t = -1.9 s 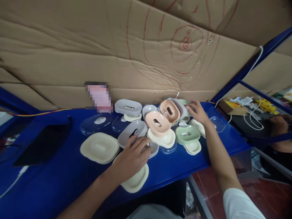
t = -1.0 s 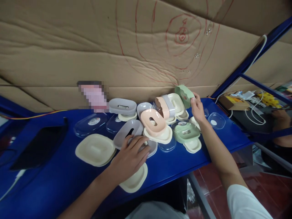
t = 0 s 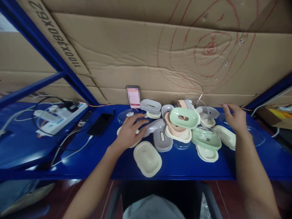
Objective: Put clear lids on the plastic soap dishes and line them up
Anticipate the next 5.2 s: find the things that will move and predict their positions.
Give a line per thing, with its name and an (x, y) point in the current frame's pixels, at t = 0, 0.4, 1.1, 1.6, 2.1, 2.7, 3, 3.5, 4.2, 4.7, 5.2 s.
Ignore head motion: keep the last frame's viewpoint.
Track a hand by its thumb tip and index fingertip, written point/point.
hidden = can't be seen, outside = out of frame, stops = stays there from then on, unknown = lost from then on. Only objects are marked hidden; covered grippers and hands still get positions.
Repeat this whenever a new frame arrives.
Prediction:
cream soap dish base: (147, 159) (147, 159) (147, 159) (147, 159) (147, 159) (147, 159) (147, 159) (147, 159) (147, 157) (148, 169) (137, 167)
grey slotted soap dish: (153, 127) (153, 127) (153, 127) (153, 127) (153, 127) (153, 127) (153, 127) (153, 127) (153, 127) (154, 128) (156, 163)
left hand: (146, 125)/(148, 121) (140, 117)/(141, 118) (130, 112)/(134, 111) unknown
right hand: (223, 106)/(220, 106) (214, 112)/(215, 111) (217, 112)/(218, 108) (215, 113)/(216, 110) (213, 113)/(215, 110) (213, 112)/(215, 108) (213, 112)/(214, 109) (225, 108)/(221, 106) (145, 190)/(140, 178) (162, 149)/(151, 144) (149, 183)/(138, 177)

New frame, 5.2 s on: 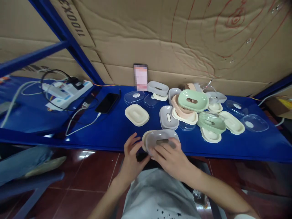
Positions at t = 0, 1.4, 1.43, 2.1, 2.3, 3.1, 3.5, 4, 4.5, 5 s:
grey slotted soap dish: (162, 141) (170, 143) (170, 143) (166, 140) (169, 141) (171, 143) (172, 143) (170, 142) (128, 141) (113, 130)
clear lid with sticker: hidden hidden hidden (210, 118) (213, 127) (172, 140) (173, 140) (170, 140) (126, 139) (111, 128)
left hand: (149, 151)/(146, 141) (161, 154)/(163, 148) (162, 154)/(163, 148) (158, 150)/(160, 141) (163, 152)/(164, 135) (165, 152)/(167, 133) (166, 152)/(172, 137) (166, 153)/(168, 137) (123, 151)/(118, 138) (107, 146)/(97, 132)
right hand: (158, 153)/(147, 148) (191, 128)/(189, 127) (191, 127)/(189, 126) (216, 119)/(213, 111) (223, 127)/(221, 119) (177, 158)/(173, 146) (176, 159)/(172, 148) (176, 156)/(178, 134) (177, 150)/(175, 134) (179, 143)/(176, 132)

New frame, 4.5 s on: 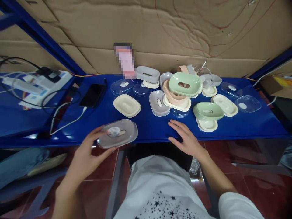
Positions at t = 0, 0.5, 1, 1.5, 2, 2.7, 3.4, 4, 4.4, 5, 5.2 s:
grey slotted soap dish: (118, 134) (99, 125) stops
clear lid with sticker: (116, 133) (96, 123) stops
grey slotted soap dish: (159, 103) (159, 103) (159, 103) (159, 111) (157, 108) (148, 136) (135, 126) (138, 120) (162, 129) (161, 130) (159, 129)
cream soap dish base: hidden hidden hidden hidden (166, 121) (166, 121) (157, 111) (166, 132) (162, 130) (162, 130) (160, 129)
left hand: (114, 145)/(107, 132) (95, 141)/(78, 128) (155, 120)/(159, 114) (161, 122)/(165, 117) (160, 118)/(162, 111) (155, 148)/(160, 144) (134, 139)/(136, 133) (137, 133)/(139, 127) (162, 142)/(165, 139) (159, 143)/(164, 139) (156, 140)/(161, 137)
right hand: (170, 139)/(167, 123) (172, 131)/(169, 121) (172, 132)/(168, 124) (172, 132)/(167, 125) (172, 132)/(168, 125) (172, 136)/(165, 128) (167, 132)/(163, 119) (178, 143)/(173, 137) (174, 142)/(174, 129) (173, 142)/(170, 133) (177, 140)/(173, 130)

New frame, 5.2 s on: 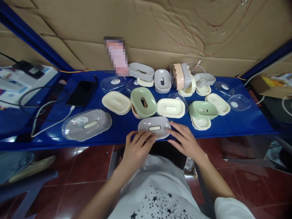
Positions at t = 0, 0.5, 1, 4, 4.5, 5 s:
grey slotted soap dish: (154, 128) (147, 128) (158, 128) (162, 132) (162, 135) (150, 131)
cream soap dish base: (154, 128) (147, 128) (157, 128) hidden hidden hidden
clear lid with sticker: (202, 82) (204, 84) (179, 110) (160, 128) (161, 131) (149, 128)
left hand: (150, 140)/(156, 136) (143, 139)/(149, 136) (150, 139)/(153, 132) (160, 145)/(159, 122) (159, 146)/(161, 123) (146, 140)/(146, 120)
right hand: (172, 139)/(168, 130) (204, 82)/(208, 81) (193, 116)/(194, 115) (176, 121)/(171, 121) unknown

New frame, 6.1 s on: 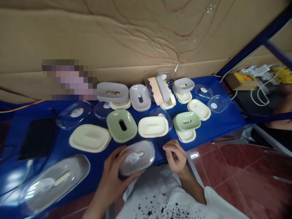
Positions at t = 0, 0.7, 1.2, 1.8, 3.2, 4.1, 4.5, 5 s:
grey slotted soap dish: (137, 158) (124, 160) (117, 162) (117, 162) (117, 162) (117, 162) (117, 162) (114, 162)
clear lid with sticker: (136, 158) (122, 160) (113, 163) (113, 163) (113, 163) (113, 163) (113, 163) (110, 163)
cream soap dish base: (153, 127) (153, 127) (161, 140) (157, 146) (161, 142) hidden hidden hidden
green slotted soap dish: (187, 121) (187, 121) (187, 121) (181, 135) (162, 143) (159, 141) (156, 134) (155, 121)
clear lid with sticker: (162, 117) (162, 117) (162, 117) (162, 117) (163, 115) (160, 140) (158, 133) (155, 120)
left hand: (136, 167)/(130, 150) (123, 170)/(114, 154) (135, 177)/(139, 173) (161, 164)/(170, 157) (156, 155)/(156, 144) (159, 151)/(148, 133) (157, 154)/(154, 140) (119, 171)/(112, 165)
right hand: (169, 150)/(164, 149) (161, 145)/(154, 139) (171, 151)/(164, 151) (178, 147)/(173, 141) (166, 127)/(165, 110) (163, 152)/(157, 139) (158, 146)/(154, 131) (128, 142)/(120, 133)

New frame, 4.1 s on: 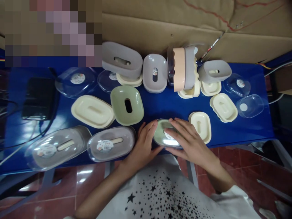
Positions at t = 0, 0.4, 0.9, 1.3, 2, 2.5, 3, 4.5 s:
green slotted soap dish: (127, 105) (127, 105) (128, 104) (148, 132) (156, 140) (166, 138) (164, 135) (159, 132)
grey slotted soap dish: (113, 144) (113, 144) (114, 143) (106, 133) stops
clear lid with sticker: (109, 145) (109, 145) (110, 143) (102, 133) stops
green slotted soap dish: (166, 133) (164, 124) (167, 111) stops
clear lid with sticker: (168, 133) (166, 124) (167, 109) stops
cream soap dish base: (200, 127) (200, 127) (200, 127) (200, 127) (196, 131) (166, 139) (164, 136) (159, 133)
left hand: (163, 144)/(157, 123) (161, 146)/(163, 136) (118, 153)/(111, 149) (115, 145)/(107, 140) (148, 154)/(152, 153) (160, 152)/(163, 151) (156, 149)/(163, 146) (143, 145)/(150, 141)
right hand: (168, 147)/(165, 131) (163, 138)/(162, 122) (131, 128)/(123, 115) (159, 157)/(150, 150) (194, 145)/(191, 137) (182, 152)/(185, 147) (176, 147)/(171, 141) (168, 146)/(161, 142)

